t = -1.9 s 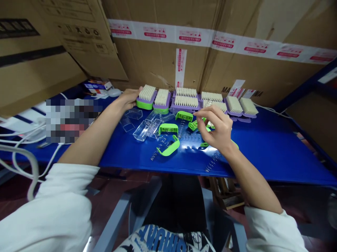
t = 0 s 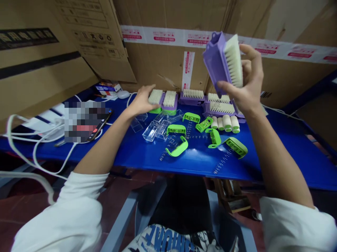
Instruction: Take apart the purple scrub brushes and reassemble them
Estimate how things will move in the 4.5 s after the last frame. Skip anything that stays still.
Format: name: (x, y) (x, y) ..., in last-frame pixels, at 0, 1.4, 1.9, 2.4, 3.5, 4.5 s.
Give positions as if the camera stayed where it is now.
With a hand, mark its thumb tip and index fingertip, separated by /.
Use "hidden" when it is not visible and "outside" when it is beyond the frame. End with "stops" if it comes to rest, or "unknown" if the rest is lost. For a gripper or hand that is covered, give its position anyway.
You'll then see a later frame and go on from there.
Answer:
purple scrub brush: (224, 63) (176, 83) (181, 87) (179, 87) (179, 89) (196, 104)
green plastic handle clip: (204, 124) (204, 124) (204, 124) (203, 124) (224, 115) (220, 114)
left hand: (164, 107)/(159, 85) (170, 99)/(156, 77) (174, 102)/(160, 82) (173, 100)/(161, 83) (171, 92)/(164, 85) (186, 111)/(179, 94)

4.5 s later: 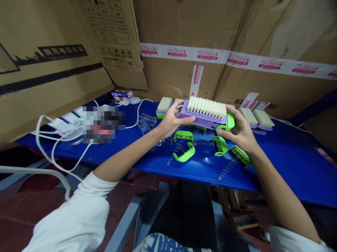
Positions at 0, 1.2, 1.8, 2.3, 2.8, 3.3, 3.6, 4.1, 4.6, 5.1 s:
purple scrub brush: (205, 113) (208, 112) (207, 112) (210, 115) (211, 116) (214, 117) (229, 106) (203, 112) (177, 103) (192, 110)
green plastic handle clip: (227, 123) (230, 124) (231, 123) (233, 125) (235, 125) (227, 133) (243, 123) (217, 133) (172, 121) hidden
small white roller brush: (241, 133) (241, 133) (241, 133) (241, 133) (241, 133) (241, 133) (241, 133) (241, 133) (243, 123) (245, 108)
left hand: (196, 118)/(189, 103) (194, 123)/(190, 101) (195, 120)/(188, 100) (199, 124)/(189, 104) (200, 128)/(190, 105) (201, 131)/(193, 106) (186, 108)/(183, 89) (196, 128)/(196, 107) (168, 91)/(181, 92) (194, 127)/(193, 95)
right hand: (214, 131)/(219, 106) (213, 134)/(222, 106) (214, 128)/(223, 107) (210, 133)/(224, 106) (211, 135)/(226, 108) (208, 139)/(224, 103) (226, 121)/(232, 104) (211, 135)/(218, 97) (228, 131)/(228, 119) (241, 116)/(245, 102)

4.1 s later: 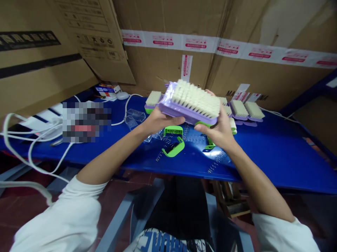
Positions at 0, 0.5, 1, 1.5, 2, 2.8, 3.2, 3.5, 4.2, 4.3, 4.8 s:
purple scrub brush: (191, 104) (164, 95) (179, 101) (185, 111) (185, 113) (188, 113) (188, 114) (186, 107) (201, 139) (203, 143) (206, 147)
green plastic handle clip: (204, 125) (158, 115) hidden hidden hidden hidden hidden hidden hidden hidden hidden
small white roller brush: (233, 126) (233, 111) (234, 97) (211, 116) (207, 114) (214, 118) (214, 115) (210, 103) (207, 118) (208, 126) (220, 134)
left hand: (184, 121)/(184, 99) (151, 81)/(167, 83) (182, 120)/(180, 86) (187, 121)/(191, 95) (190, 129)/(192, 102) (191, 140)/(192, 100) (195, 130)/(189, 98) (196, 127)/(181, 90) (215, 132)/(215, 112) (213, 137)/(219, 119) (203, 130)/(226, 129)
right hand: (198, 127)/(206, 87) (219, 123)/(220, 112) (230, 106)/(234, 91) (208, 117)/(212, 105) (206, 117)/(208, 105) (209, 111)/(215, 110) (211, 109)/(212, 111) (193, 114)/(201, 90) (207, 139)/(200, 114) (205, 144)/(209, 117) (210, 147)/(225, 134)

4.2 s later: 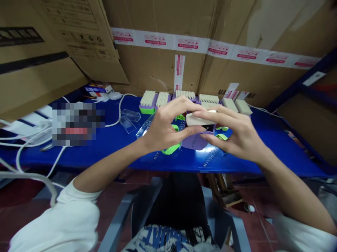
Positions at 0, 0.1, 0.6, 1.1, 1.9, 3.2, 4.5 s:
purple scrub brush: (196, 137) (198, 140) (201, 144) (203, 144) (203, 144) (201, 138) (204, 140)
small white roller brush: (200, 118) (201, 124) (207, 131) (208, 129) (208, 130) (211, 127) (209, 126)
left hand: (208, 130)/(207, 112) (206, 134)/(211, 118) (198, 129)/(217, 127) (195, 128)/(213, 127) (193, 127)/(213, 129) (131, 120)/(127, 113) (146, 123)/(145, 108)
right hand: (201, 136)/(194, 114) (199, 141)/(202, 117) (204, 144)/(217, 131) (204, 144)/(218, 132) (207, 143)/(215, 133) (213, 137)/(216, 120) (207, 139)/(212, 126)

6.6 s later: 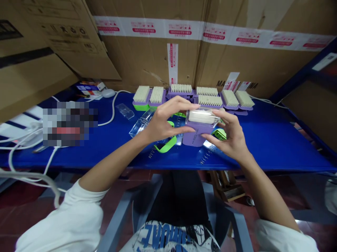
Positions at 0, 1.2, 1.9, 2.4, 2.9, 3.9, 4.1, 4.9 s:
purple scrub brush: (141, 97) (141, 97) (138, 94) (136, 95) (138, 96) (133, 96) stops
purple scrub brush: (197, 132) (186, 88) (178, 97) (178, 99) (183, 100) stops
purple scrub brush: (181, 90) (181, 90) (181, 90) (181, 90) (175, 89) (170, 51) (151, 67) (143, 81)
green plastic handle clip: hidden (201, 85) hidden hidden hidden (193, 108) stops
left hand: (196, 135)/(203, 107) (146, 93)/(133, 85) (147, 102)/(138, 92) (146, 107)/(136, 93) (153, 109)/(139, 94) (159, 99)/(143, 76) (164, 91)/(151, 62) (145, 77)/(152, 80)
right hand: (202, 136)/(210, 111) (195, 97)/(194, 79) (186, 107)/(184, 91) (186, 108)/(184, 94) (190, 88)/(191, 82) (180, 59)/(181, 38) (160, 74)/(160, 42) (201, 136)/(187, 106)

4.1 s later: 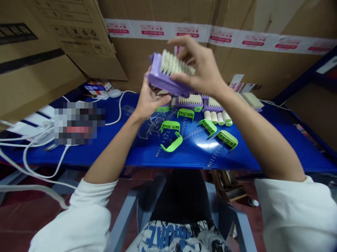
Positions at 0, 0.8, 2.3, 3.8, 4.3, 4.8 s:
purple scrub brush: (172, 74) (161, 84) (183, 97) (177, 94) (167, 95) (205, 116)
green plastic handle clip: (208, 127) (208, 127) (210, 108) (187, 114) hidden hidden
small white roller brush: (227, 118) hidden hidden hidden hidden (221, 88)
left hand: (173, 94)/(160, 65) (154, 80)/(159, 82) (179, 100)/(174, 92) (163, 84)/(168, 81) (157, 77)/(170, 83) (202, 122)/(203, 105)
right hand: (170, 77)/(170, 47) (206, 137)/(193, 107) (198, 116)/(201, 87) (195, 114)/(197, 84) (205, 123)/(202, 114) (217, 99)/(216, 81)

